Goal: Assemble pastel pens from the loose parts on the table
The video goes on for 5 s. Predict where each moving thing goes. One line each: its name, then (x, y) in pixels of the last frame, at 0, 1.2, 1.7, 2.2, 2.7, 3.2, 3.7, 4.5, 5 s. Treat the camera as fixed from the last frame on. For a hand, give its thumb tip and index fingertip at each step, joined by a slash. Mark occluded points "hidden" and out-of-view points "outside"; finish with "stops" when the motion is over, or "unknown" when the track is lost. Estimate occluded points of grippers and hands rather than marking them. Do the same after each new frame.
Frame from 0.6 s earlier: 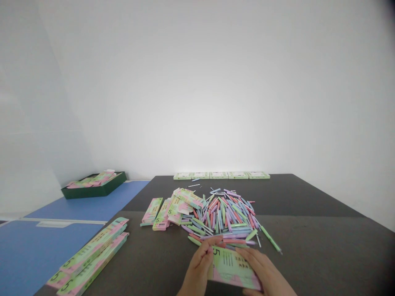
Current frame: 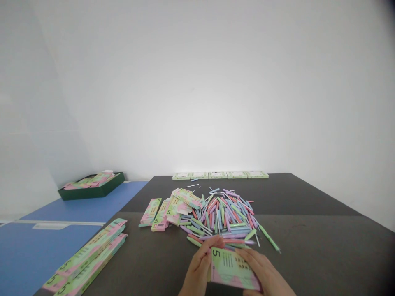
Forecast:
green and pink pen box: (233, 269) hidden (92, 248) stops
green and pink pen box: (150, 212) (150, 212) (150, 212) (170, 219) (204, 230) (244, 264) (244, 269) (164, 241) (111, 255)
right hand: (246, 295)/(235, 254) (246, 293)/(227, 258) (246, 294)/(226, 258) (249, 291)/(227, 254) (234, 292)/(228, 247) outside/(234, 245) (255, 286)/(235, 244) (252, 286)/(235, 250) (251, 290)/(234, 255)

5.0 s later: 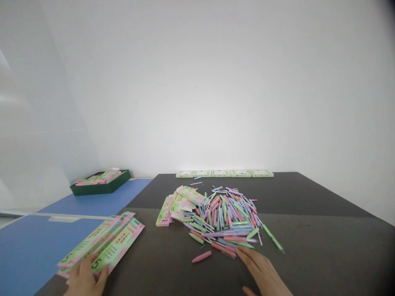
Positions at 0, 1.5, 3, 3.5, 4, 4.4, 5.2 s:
green and pink pen box: (165, 211) (223, 233) (236, 251) (232, 256) stops
left hand: (105, 260)/(99, 256) (217, 259)/(210, 229) (219, 246)/(217, 237) (213, 243)/(216, 232) (213, 246)/(216, 230) stops
right hand: (252, 286)/(235, 252) (233, 259)/(225, 233) (245, 278)/(231, 239) (241, 282)/(229, 241) (241, 285)/(227, 241) (240, 285)/(227, 242) (240, 285)/(226, 244)

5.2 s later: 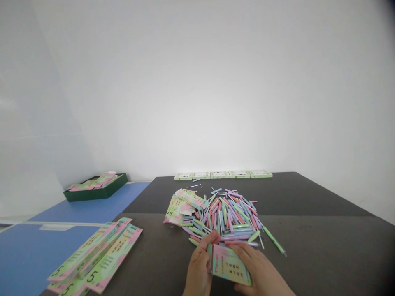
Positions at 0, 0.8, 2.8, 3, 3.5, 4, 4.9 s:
green and pink pen box: (231, 264) (230, 264) (201, 260) (157, 252) (141, 243) stops
green and pink pen box: (174, 210) (174, 210) (174, 210) (174, 210) (174, 210) (176, 207) (224, 226)
left hand: (213, 255)/(216, 234) (213, 260)/(214, 229) (182, 267)/(182, 244) (138, 267)/(138, 250) (128, 260)/(126, 253) (174, 210)/(168, 211) (219, 253)/(215, 236)
right hand: (243, 292)/(227, 249) (240, 293)/(227, 247) (243, 269)/(234, 236) (243, 271)/(228, 243) (245, 273)/(227, 244) (246, 274)/(227, 244) (239, 258)/(237, 231)

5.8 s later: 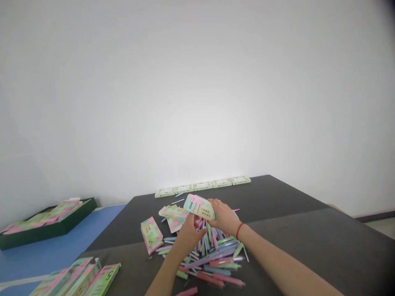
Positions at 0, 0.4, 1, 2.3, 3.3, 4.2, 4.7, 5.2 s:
green and pink pen box: (200, 207) (206, 226) (221, 235) (204, 215) (202, 216) (200, 217) stops
left hand: (205, 230)/(202, 218) (203, 239)/(200, 212) (203, 220)/(200, 204) (196, 213)/(194, 222) (202, 224)/(206, 207) (197, 217)/(202, 205) (197, 218)/(201, 204) (197, 219)/(202, 208)
right hand: (211, 221)/(207, 204) (220, 242)/(211, 219) (227, 231)/(215, 242) (211, 222)/(212, 218) (206, 237)/(201, 213) (205, 236)/(201, 211) (205, 236)/(200, 213) (203, 241)/(199, 216)

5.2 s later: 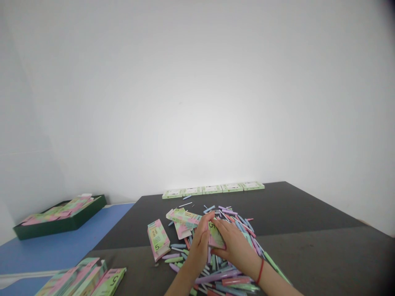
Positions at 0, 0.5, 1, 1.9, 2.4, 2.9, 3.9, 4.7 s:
green and pink pen box: (217, 234) (216, 236) (214, 236) (209, 242) (114, 270) (113, 275) stops
green and pink pen box: (158, 239) (158, 239) (158, 239) (158, 239) (158, 239) (160, 232) (221, 222) (225, 221)
left hand: (209, 228)/(214, 215) (209, 229)/(212, 212) (206, 221)/(207, 210) (199, 233)/(203, 228) (90, 271)/(85, 279) (163, 235)/(155, 231) (226, 245)/(205, 210) (209, 231)/(206, 215)
right hand: (215, 253)/(210, 223) (214, 252)/(210, 224) (215, 253)/(209, 225) (213, 258)/(209, 223) (210, 256)/(204, 228) (212, 259)/(203, 231) (220, 226)/(207, 222) (229, 215)/(215, 220)

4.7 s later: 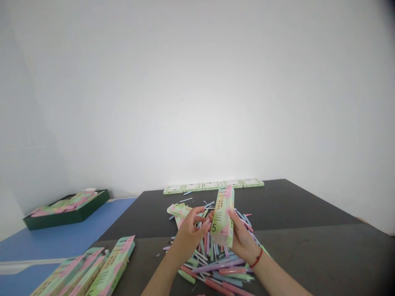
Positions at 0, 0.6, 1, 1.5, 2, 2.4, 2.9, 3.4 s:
green and pink pen box: (223, 215) (223, 213) (222, 235) (220, 221) (218, 223) (219, 223) (216, 226) (217, 231)
left hand: (208, 224)/(205, 210) (213, 227)/(213, 230) (204, 220)/(204, 223) (205, 220)/(206, 211) (212, 224)/(212, 214) (209, 219)/(209, 207) (206, 220)/(209, 209) (210, 224)/(209, 211)
right hand: (228, 210)/(214, 214) (227, 207)/(215, 212) (230, 227)/(225, 209) (220, 239)/(217, 215) (220, 232)/(215, 215) (223, 231)/(215, 215) (220, 237)/(212, 218) (218, 244)/(212, 225)

